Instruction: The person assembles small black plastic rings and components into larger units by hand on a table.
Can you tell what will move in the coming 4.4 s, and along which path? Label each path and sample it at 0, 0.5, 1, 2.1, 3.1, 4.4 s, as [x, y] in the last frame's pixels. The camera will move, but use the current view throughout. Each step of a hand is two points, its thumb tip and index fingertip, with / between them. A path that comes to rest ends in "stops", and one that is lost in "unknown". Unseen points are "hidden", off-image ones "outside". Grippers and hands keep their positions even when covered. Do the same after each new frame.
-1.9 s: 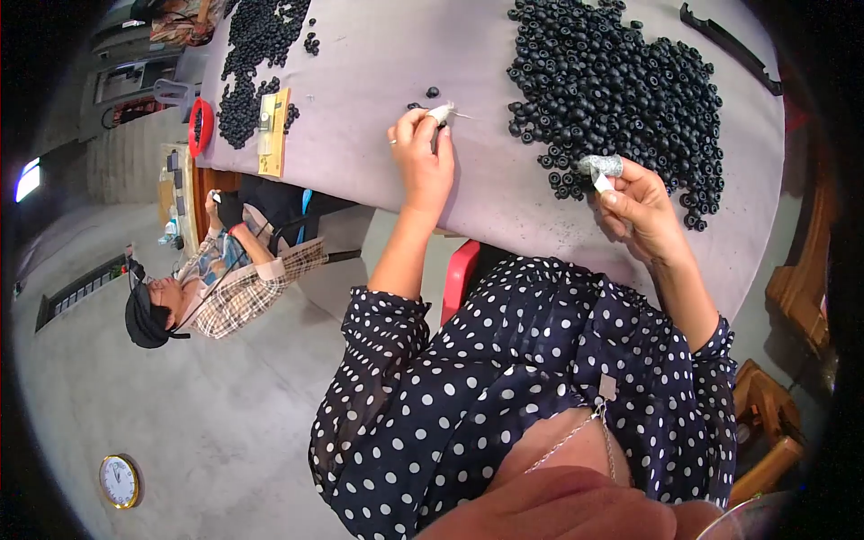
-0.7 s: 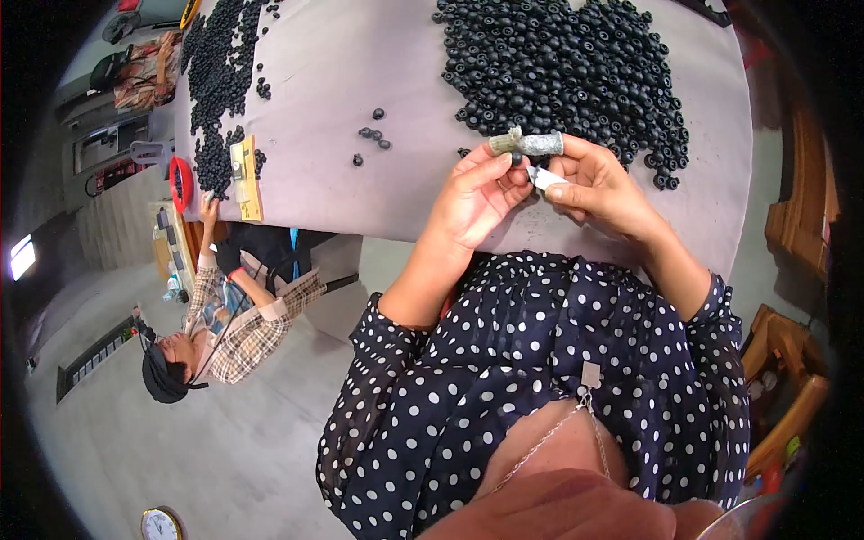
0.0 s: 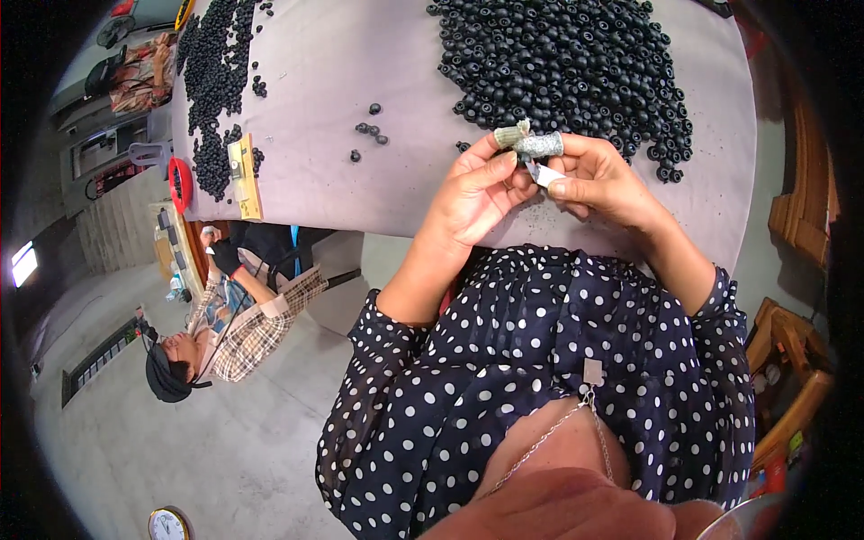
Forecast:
small white-handled trimming knife: [547, 174] [547, 178] [549, 170] [549, 182] [555, 158] [548, 171]
black plastic ring: [521, 158] [527, 162] [530, 166] [526, 163] hidden [390, 159]
black plastic ring: [463, 147] [463, 147] [463, 147] [463, 147] [463, 147] [513, 154]
left hand: [509, 155]/[517, 132] [515, 157]/[522, 127] [520, 162]/[526, 125] [515, 160]/[520, 122] [400, 154]/[393, 144] [496, 147]/[509, 138]
right hand: [550, 185]/[527, 160] [549, 188]/[531, 165] [549, 182]/[532, 162] [551, 195]/[531, 164] [557, 168]/[537, 147] [548, 185]/[530, 153]

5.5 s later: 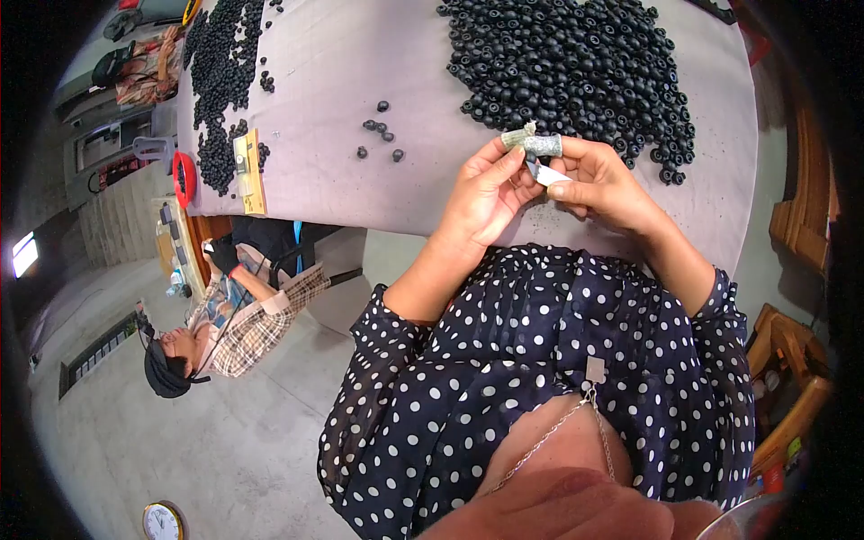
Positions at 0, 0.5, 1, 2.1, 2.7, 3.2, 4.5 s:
black plastic ring: [529, 157] [529, 157] [532, 164] [530, 157] [527, 158] [530, 159] [401, 125]
left hand: [513, 147]/[524, 136] [516, 148]/[524, 132] [522, 154]/[530, 133] [517, 150]/[531, 129] [517, 151]/[529, 129] [520, 152]/[528, 129] [477, 130]/[468, 118]

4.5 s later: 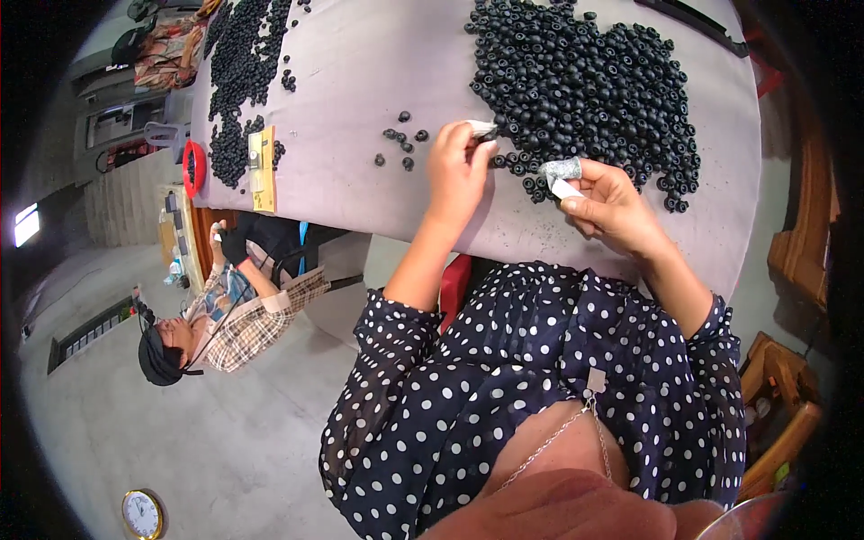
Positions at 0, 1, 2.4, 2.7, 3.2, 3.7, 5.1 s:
small white-handled trimming knife: [566, 190] [559, 198] [564, 194] [564, 200] [564, 201] [560, 211] [632, 223]
black plastic ring: [487, 136] [539, 181] [544, 179] [543, 185] [543, 186] [539, 196] hidden
left hand: [493, 147]/[485, 135] [528, 175]/[537, 158] [532, 175]/[548, 154] [532, 179]/[549, 156] [533, 181]/[551, 157] [529, 191]/[546, 164] [456, 114]/[457, 108]
right hand: [563, 201]/[549, 181] [565, 209]/[545, 185] [567, 201]/[552, 182] [567, 209]/[550, 189] [567, 211]/[550, 188] [565, 220]/[546, 195] [625, 225]/[630, 198]

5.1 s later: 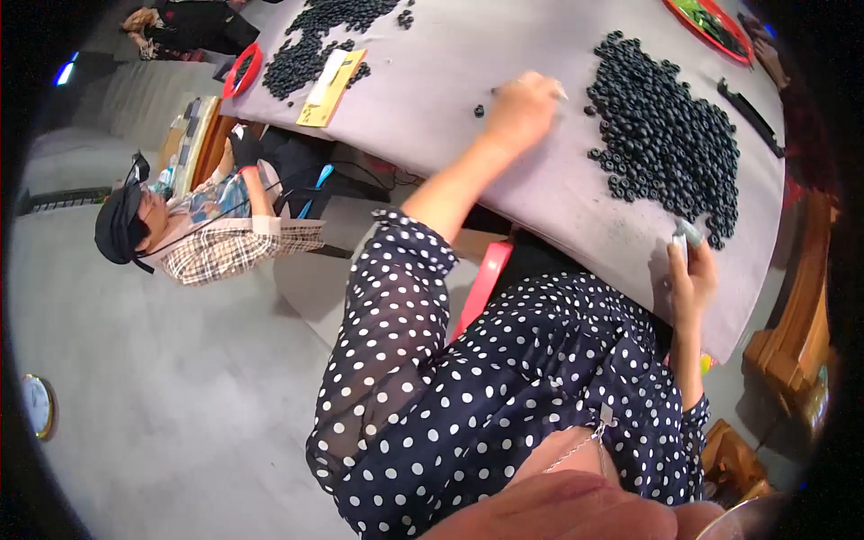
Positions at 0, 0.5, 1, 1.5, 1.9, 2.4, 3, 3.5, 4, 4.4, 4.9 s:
small white-handled trimming knife: [679, 246] [673, 248] [669, 250] [667, 248] [666, 249] [643, 231] [632, 249] stops
black plastic ring: hidden hidden hidden [593, 147] [575, 147] [622, 207] [625, 224] stops
left hand: [558, 105]/[560, 102] [381, 69]/[377, 70] [551, 118]/[550, 108] [590, 144]/[590, 129] [579, 159]/[580, 143] [614, 204]/[621, 195] [617, 214]/[623, 205] stops
right hand: [674, 245]/[681, 224] [667, 252]/[672, 234] [663, 251]/[669, 235] [660, 246]/[664, 239] [659, 249]/[663, 240] [635, 237]/[636, 216] [629, 255]/[626, 225] [632, 258]/[623, 231] stops

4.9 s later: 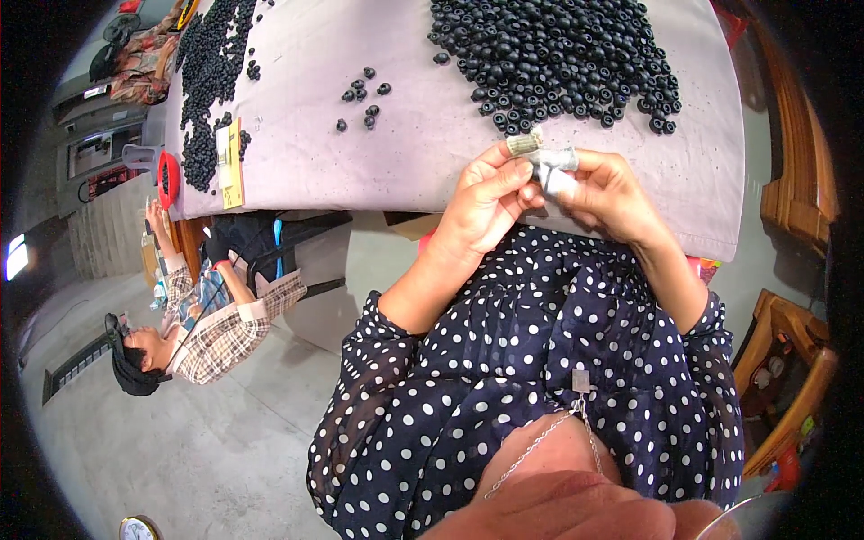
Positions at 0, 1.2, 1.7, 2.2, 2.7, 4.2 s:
small white-handled trimming knife: [559, 181] [560, 190] [592, 146] [608, 132] [603, 135] [557, 183]
black plastic ring: [536, 169] [537, 169] [392, 115] [336, 115] [331, 108] [331, 108]
black plastic ring: hidden hidden hidden hidden [476, 97] [537, 156]
left hand: [524, 163]/[532, 142] [524, 163]/[534, 138] [394, 116]/[392, 102] [357, 102]/[347, 91] [486, 106]/[476, 87] [520, 148]/[527, 138]
right hand: [561, 191]/[544, 175] [563, 201]/[544, 174] [587, 158]/[578, 132] [604, 140]/[600, 116] [597, 144]/[591, 122] [556, 195]/[546, 156]

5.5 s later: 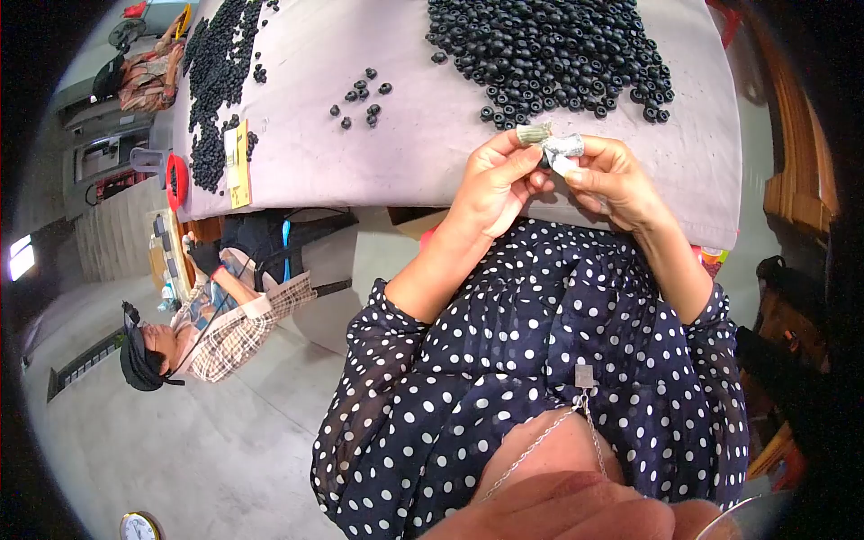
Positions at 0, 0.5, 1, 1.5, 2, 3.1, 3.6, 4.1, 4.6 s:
small white-handled trimming knife: [563, 165] [559, 177] [573, 162] [574, 145] [571, 149] [561, 182] stops
black plastic ring: [545, 157] [541, 157] [461, 114] [409, 107] [363, 105] stops
black plastic ring: [439, 57] [439, 57] [439, 57] [432, 57] [496, 113] [538, 159] stops
left hand: [534, 146]/[541, 134] [530, 146]/[536, 133] [460, 121]/[459, 103] [434, 73]/[424, 59] [494, 118]/[493, 105] [524, 157]/[538, 130] [525, 160]/[539, 133] [526, 157]/[543, 128] [528, 158]/[546, 130]
right hand: [568, 173]/[548, 157] [564, 187]/[544, 162] [570, 173]/[558, 151] [573, 154]/[564, 135] [571, 159]/[560, 138] [564, 193]/[542, 165] stops

